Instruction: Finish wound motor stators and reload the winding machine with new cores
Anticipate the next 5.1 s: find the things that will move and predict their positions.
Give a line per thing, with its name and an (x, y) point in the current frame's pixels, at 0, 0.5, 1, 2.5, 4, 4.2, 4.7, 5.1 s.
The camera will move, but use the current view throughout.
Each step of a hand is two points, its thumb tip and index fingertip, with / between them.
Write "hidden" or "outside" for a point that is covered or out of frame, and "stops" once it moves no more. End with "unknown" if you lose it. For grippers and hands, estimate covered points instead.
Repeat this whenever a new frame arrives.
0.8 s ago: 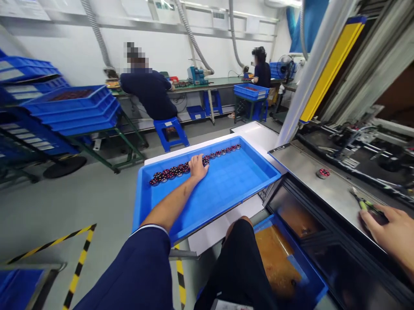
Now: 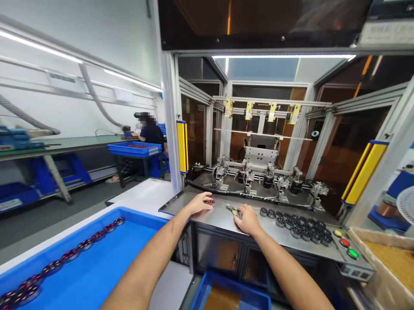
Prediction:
wound stator with red coils: (209, 202) (225, 267) outside (244, 301) outside outside outside outside
green and black wire cutters: (234, 211) (233, 219) stops
left hand: (215, 202)/(216, 200) (225, 274)/(216, 244) outside/(233, 279) outside/(244, 282) outside/(241, 296) outside/(237, 291) outside/(240, 296) outside/(241, 298)
right hand: (234, 218)/(237, 213) (240, 244)/(236, 249) outside outside (255, 299)/(254, 309) outside/(249, 308) outside outside

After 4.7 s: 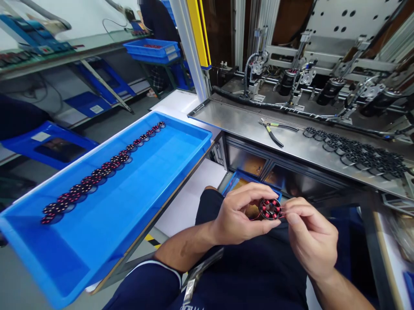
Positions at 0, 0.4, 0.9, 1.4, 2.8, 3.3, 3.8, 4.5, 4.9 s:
wound stator with red coils: (270, 209) (269, 210) (269, 209) (276, 218) (284, 207) (287, 217) (287, 218) (286, 215) (291, 217)
left hand: (281, 226)/(280, 199) (279, 230)/(281, 202) (280, 224)/(281, 197) (288, 244)/(290, 214) (268, 217)/(279, 208) (285, 229)/(283, 215) (295, 244)/(293, 205) (278, 227)/(286, 210) (286, 218)/(289, 209)
right hand: (287, 215)/(286, 218) (289, 221)/(289, 215) (285, 228)/(284, 229) (283, 236)/(280, 227) (299, 212)/(298, 217) (303, 227)/(301, 225) (297, 209)/(292, 224) (301, 223)/(298, 224) (306, 232)/(323, 209)

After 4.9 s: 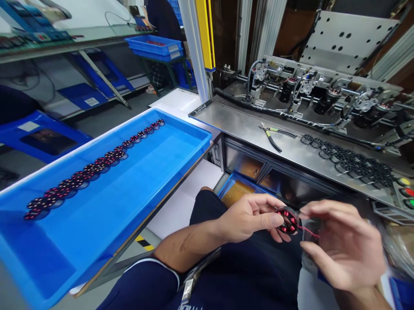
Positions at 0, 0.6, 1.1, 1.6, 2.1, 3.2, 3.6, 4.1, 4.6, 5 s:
wound stator with red coils: (289, 220) (285, 217) (292, 214) (289, 212) (298, 214) (290, 198) (297, 209) (289, 208) (285, 213) (282, 220)
left hand: (284, 221)/(287, 212) (270, 217)/(273, 195) (278, 218)/(280, 194) (286, 230)/(284, 193) (297, 228)/(295, 207) (288, 217)/(285, 197) (290, 237)/(289, 180) (296, 229)/(297, 197) (291, 227)/(301, 208) (282, 231)/(305, 217)
right hand: (302, 235)/(320, 214) (300, 221)/(299, 224) (315, 217)/(312, 220) (319, 215)/(314, 222) (323, 221)/(321, 225) (308, 217)/(290, 225) (298, 220)/(294, 203) (295, 224)/(302, 219) (323, 218)/(314, 224) (303, 219)/(303, 229)

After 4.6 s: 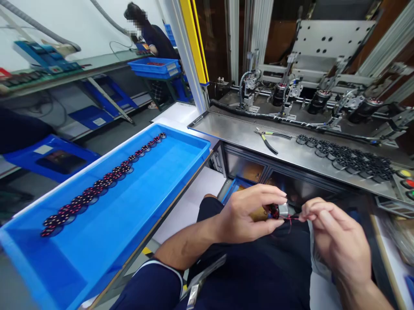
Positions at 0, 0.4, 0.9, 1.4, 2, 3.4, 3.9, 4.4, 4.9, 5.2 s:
wound stator with red coils: (279, 211) (275, 218) (259, 213) (221, 178) (219, 183) (255, 194) (251, 199) (252, 201) (254, 206) (256, 205)
green and black wire cutters: (266, 137) (266, 137) (266, 137) (266, 137) (282, 135) (277, 223) (274, 228) (278, 224) (276, 225) (282, 216)
left hand: (284, 224)/(291, 204) (275, 228)/(293, 213) (262, 224)/(274, 207) (226, 186)/(226, 170) (220, 181)/(223, 174) (262, 208)/(260, 185) (255, 205)/(257, 194) (256, 207)/(258, 197) (259, 213)/(263, 205) (260, 216)/(259, 201)
right hand: (317, 214)/(309, 220) (295, 215)/(296, 225) (271, 219)/(267, 220) (263, 143)/(269, 129) (285, 133)/(280, 135) (276, 236)/(271, 213) (273, 240)/(267, 216) (275, 235)/(270, 211) (275, 238)/(269, 213) (280, 232)/(275, 204)

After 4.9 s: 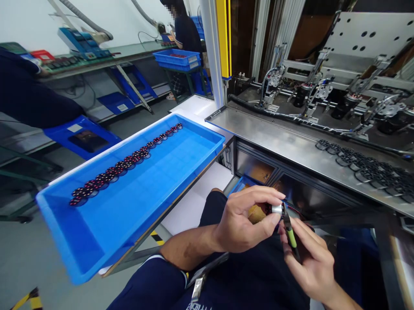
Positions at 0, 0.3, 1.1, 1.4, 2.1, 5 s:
green and black wire cutters: (290, 231) (298, 223) (302, 245) (299, 240) (302, 232) (278, 139)
left hand: (280, 217)/(286, 209) (279, 220)/(281, 204) (279, 219)/(285, 205) (275, 218)/(280, 201) (270, 215)/(279, 200) outside
right hand: (287, 244)/(285, 218) (293, 239)/(291, 210) (306, 278)/(292, 235) (303, 271)/(291, 231) (302, 254)/(293, 224) outside

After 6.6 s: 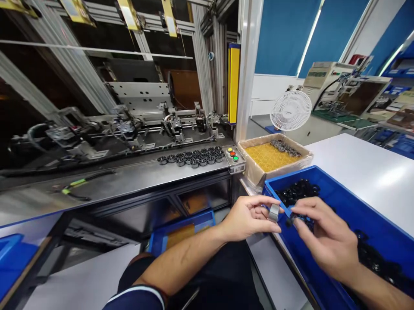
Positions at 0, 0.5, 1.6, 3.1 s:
bare steel stator core: (274, 213) (273, 221) (266, 222) (255, 213)
black plastic end cap: (291, 220) (280, 222) (268, 228) (252, 214)
left hand: (283, 236)/(280, 205) (283, 245)/(279, 213) (269, 231)/(270, 215) (263, 222)/(262, 209)
right hand: (298, 219)/(294, 212) (288, 232)/(282, 214) (277, 237)/(272, 225) (324, 195)/(323, 197)

